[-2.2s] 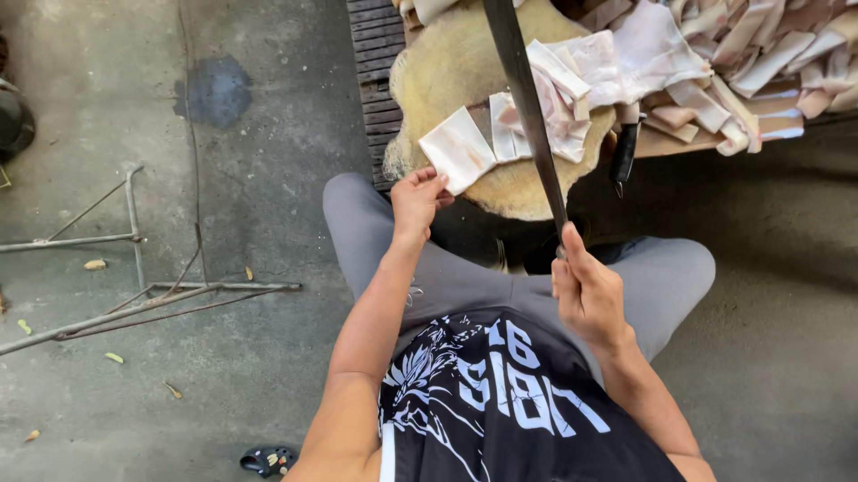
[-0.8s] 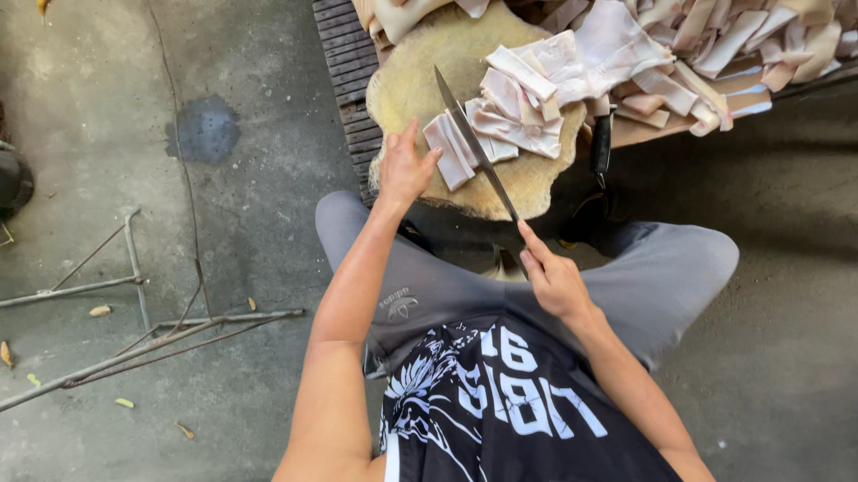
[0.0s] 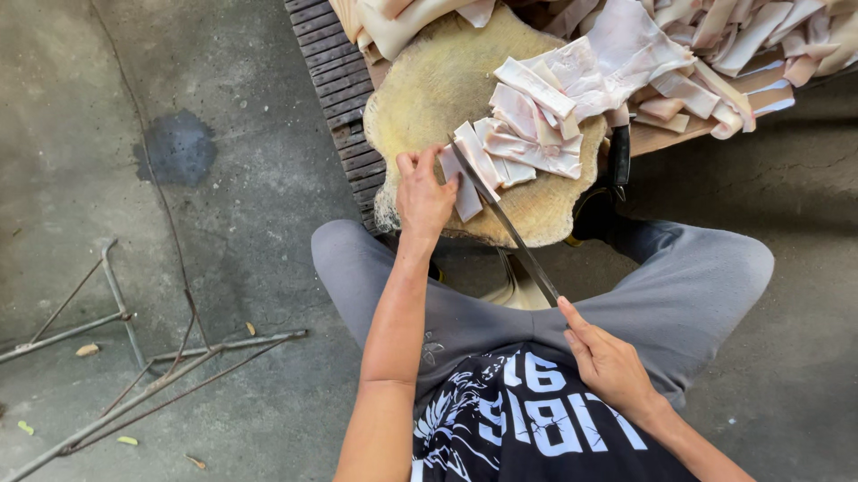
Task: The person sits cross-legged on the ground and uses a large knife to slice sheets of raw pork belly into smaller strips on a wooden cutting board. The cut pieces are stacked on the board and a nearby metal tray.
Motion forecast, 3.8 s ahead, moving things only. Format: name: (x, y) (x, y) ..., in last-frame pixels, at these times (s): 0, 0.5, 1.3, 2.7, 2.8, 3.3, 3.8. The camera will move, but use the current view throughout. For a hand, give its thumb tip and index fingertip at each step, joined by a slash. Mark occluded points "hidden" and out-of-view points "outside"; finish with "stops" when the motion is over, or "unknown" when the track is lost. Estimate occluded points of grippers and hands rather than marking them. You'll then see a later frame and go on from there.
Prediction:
large knife: (507, 228) (516, 219) (541, 213) (589, 155) (644, 149) (657, 152) (651, 149)
small square pork piece: (461, 183) (475, 188) (496, 195) hidden hidden hidden hidden
bunch of cut pork strips: (531, 123) (531, 123) (531, 123) (535, 143) (526, 137) (511, 150) (515, 151)
left hand: (457, 179)/(439, 151) (471, 183)/(453, 160) (503, 171)/(485, 168) (522, 174)/(544, 149) (544, 185)/(585, 125) (458, 189)/(549, 153) (479, 189)/(553, 138)
right hand: (569, 338)/(563, 299) (566, 325)/(563, 287) (586, 334)/(585, 293) (613, 265)/(622, 224) (649, 262)/(664, 223) (651, 254)/(667, 217) (643, 246)/(659, 210)

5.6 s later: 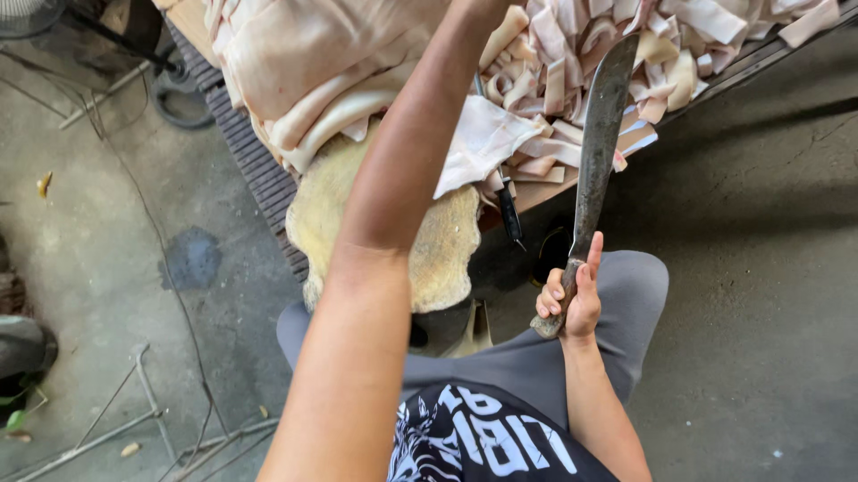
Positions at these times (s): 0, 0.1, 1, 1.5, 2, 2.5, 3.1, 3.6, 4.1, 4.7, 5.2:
large knife: (595, 174) (592, 176) (518, 185) (421, 226) (419, 240) (440, 220) (387, 218) (410, 242) (434, 218) (406, 219) (409, 228)
long pale pork belly sheet: (480, 142) (480, 142) (383, 242) (368, 268) (368, 267) (368, 268) (372, 254) (369, 259) stops
right hand: (590, 267)/(600, 235) (592, 267)/(600, 235) (542, 276)/(552, 238) (470, 304)/(461, 270) (468, 312)/(453, 287) (494, 344)/(490, 325) (471, 325)/(455, 289) (460, 317)/(445, 289) (479, 365)/(478, 347) (471, 337)/(460, 301) (462, 307)/(453, 279)

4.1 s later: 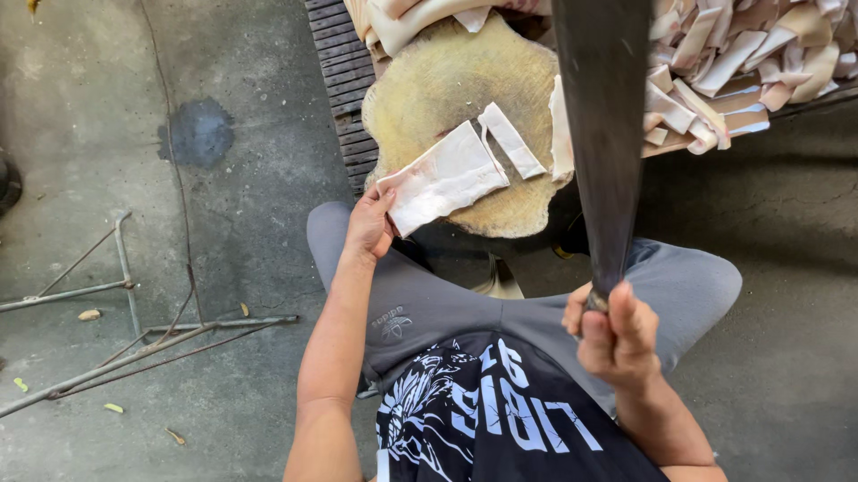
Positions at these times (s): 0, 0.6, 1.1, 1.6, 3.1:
large knife: (606, 147) (535, 144) (504, 159) (468, 176) (490, 157)
left hand: (394, 189)/(400, 175) (405, 188)/(407, 171) (412, 187)/(417, 173) (417, 183)/(415, 172) (421, 198)/(423, 172)
right hand: (589, 315)/(625, 295) (557, 287)/(571, 247) (533, 257)/(534, 226) (502, 273)/(500, 239) (526, 259)/(529, 226)

